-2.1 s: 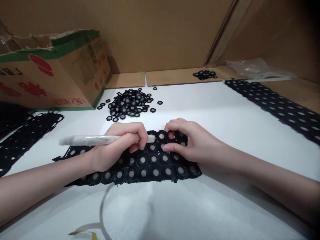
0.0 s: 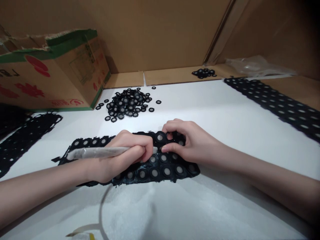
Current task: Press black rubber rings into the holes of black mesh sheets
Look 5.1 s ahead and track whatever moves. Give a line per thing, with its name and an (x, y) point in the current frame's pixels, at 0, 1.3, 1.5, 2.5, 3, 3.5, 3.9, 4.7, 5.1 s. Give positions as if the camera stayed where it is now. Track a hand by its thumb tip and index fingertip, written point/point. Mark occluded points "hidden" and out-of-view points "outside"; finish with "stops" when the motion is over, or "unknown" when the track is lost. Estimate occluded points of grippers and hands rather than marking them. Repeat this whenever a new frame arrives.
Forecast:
white wrapped pen-like tool: (112, 152) (105, 156) (105, 157) (109, 160) (109, 157) (101, 165) (99, 169) (104, 172) (101, 177)
black rubber mesh sheet: (133, 159) (133, 158) (133, 158) (132, 159) (132, 158) (131, 158) (130, 155) stops
left hand: (142, 148)/(138, 163) (139, 153)/(142, 172) (140, 153)/(144, 172) (143, 157)/(140, 176) (142, 155)/(145, 174) (141, 154)/(144, 176) (141, 157)/(147, 174) (144, 164)/(143, 186) (144, 164)/(143, 185)
right hand: (162, 146)/(168, 142) (163, 161)/(172, 146) (164, 161)/(173, 146) (163, 161)/(174, 147) (164, 161)/(170, 148) (165, 174)/(169, 148) (167, 169)/(160, 139) (167, 168)/(155, 131) (166, 167)/(155, 126)

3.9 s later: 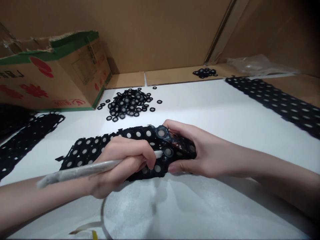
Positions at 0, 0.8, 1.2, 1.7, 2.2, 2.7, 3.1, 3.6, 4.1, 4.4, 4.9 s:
white wrapped pen-like tool: (102, 167) (106, 169) (103, 175) (105, 178) (112, 171) (112, 170) (111, 171) (110, 171) (112, 168) (113, 171) (113, 170)
left hand: (142, 155)/(148, 173) (145, 163)/(144, 184) (145, 163)/(144, 184) (148, 164)/(143, 183) (149, 165)/(144, 183) (148, 166)/(143, 184) (149, 166)/(143, 184) (147, 166)/(141, 184) (147, 165)/(144, 184) (150, 171)/(143, 186) (150, 170)/(142, 187)
right hand: (168, 167)/(161, 138) (168, 167)/(156, 131) (168, 166)/(156, 126) (169, 166)/(156, 127) (168, 167)/(155, 128) (169, 167)/(156, 128) (169, 167)/(156, 128) stops

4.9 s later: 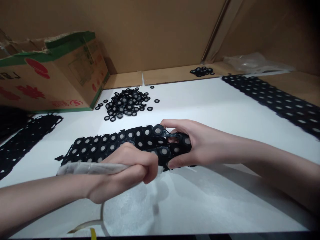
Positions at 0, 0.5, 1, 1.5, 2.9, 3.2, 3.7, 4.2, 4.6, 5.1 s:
white wrapped pen-like tool: (110, 169) (99, 130) (109, 129) (110, 132) (111, 137) (110, 136) (100, 133) (101, 145) (104, 148) (108, 146)
black rubber mesh sheet: (130, 151) (137, 156) (138, 155) (138, 155) (141, 155) (142, 153) stops
left hand: (146, 168)/(138, 185) (131, 134)/(131, 148) (134, 128)/(136, 138) (135, 129)/(137, 140) (141, 131)/(136, 145) (140, 129)/(140, 144) (131, 130)/(135, 144) (135, 138)/(138, 152) (137, 139)/(137, 153) (139, 139)/(138, 155)
right hand: (166, 164)/(153, 124) (174, 159)/(162, 128) (154, 123)/(156, 131) (156, 126)/(158, 131) (159, 125)/(160, 131) (157, 129)/(159, 130) (158, 141)/(161, 135) stops

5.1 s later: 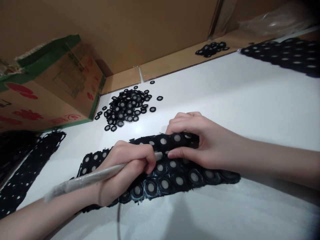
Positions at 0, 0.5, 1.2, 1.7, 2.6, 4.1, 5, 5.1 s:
white wrapped pen-like tool: (104, 174) (100, 176) (92, 192) (100, 191) (101, 180) (96, 197) (104, 201) (105, 201)
black rubber mesh sheet: (151, 170) (152, 169) (152, 170) (152, 170) (152, 170) (151, 164) stops
left hand: (141, 157)/(143, 177) (137, 155)/(144, 176) (140, 170)/(146, 195) (143, 172)/(146, 197) (143, 167)/(147, 189) (143, 177)/(150, 204) (150, 179)/(148, 208) (150, 180)/(148, 209)
right hand: (166, 152)/(172, 146) (169, 168)/(166, 145) (172, 165)/(178, 149) (173, 166)/(176, 150) (173, 168)/(173, 151) (180, 179)/(173, 149) stops

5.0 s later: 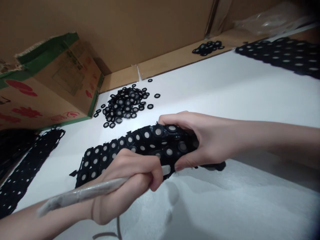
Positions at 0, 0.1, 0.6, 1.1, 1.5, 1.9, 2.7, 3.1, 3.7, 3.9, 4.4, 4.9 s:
white wrapped pen-like tool: (104, 188) (105, 188) (105, 189) (103, 190) (104, 186) (85, 147) (101, 154) (100, 160) (102, 159) (101, 161) (104, 167) (107, 167)
black rubber mesh sheet: (148, 157) (148, 157) (148, 157) (147, 157) (148, 156) (153, 159) (159, 166) stops
left hand: (147, 169)/(145, 194) (147, 170)/(144, 195) (148, 173)/(143, 197) (147, 175)/(143, 198) (147, 173)/(146, 198) (123, 141)/(125, 157) (135, 141)/(141, 156) (136, 142)/(142, 159) (137, 142)/(143, 159) (137, 142)/(143, 158) (139, 145)/(143, 161) (141, 147)/(142, 164)
right hand: (176, 169)/(168, 141) (175, 169)/(167, 141) (174, 170)/(168, 142) (174, 169)/(168, 142) (175, 169)/(167, 141) (179, 166)/(172, 139) (165, 138)/(169, 138) (170, 139)/(167, 138) (161, 140)/(164, 139) stops

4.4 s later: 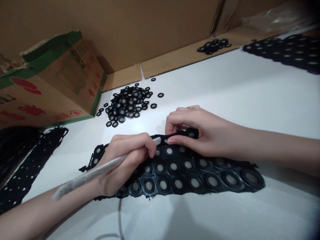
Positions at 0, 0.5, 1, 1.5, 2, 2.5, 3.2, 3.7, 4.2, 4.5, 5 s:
white wrapped pen-like tool: (107, 167) (110, 167) (110, 164) (106, 164) (92, 177) (95, 180) (103, 187) (104, 175) (105, 172) (105, 174) (106, 163)
left hand: (142, 146)/(147, 162) (145, 147)/(146, 164) (145, 148)/(146, 166) (143, 145)/(148, 163) (137, 155)/(146, 176) (140, 157)/(148, 176) (146, 161)/(149, 179) (144, 156)/(146, 177) (144, 157)/(146, 179) (144, 158)/(145, 179) (143, 154)/(146, 174)
right hand: (168, 139)/(175, 141) (168, 139)/(176, 141) (168, 139)/(177, 141) (168, 154)/(170, 140) (169, 153)/(170, 140) (170, 155)/(171, 141) (170, 155)/(171, 142) (171, 154)/(171, 142) (171, 154)/(170, 143) stops

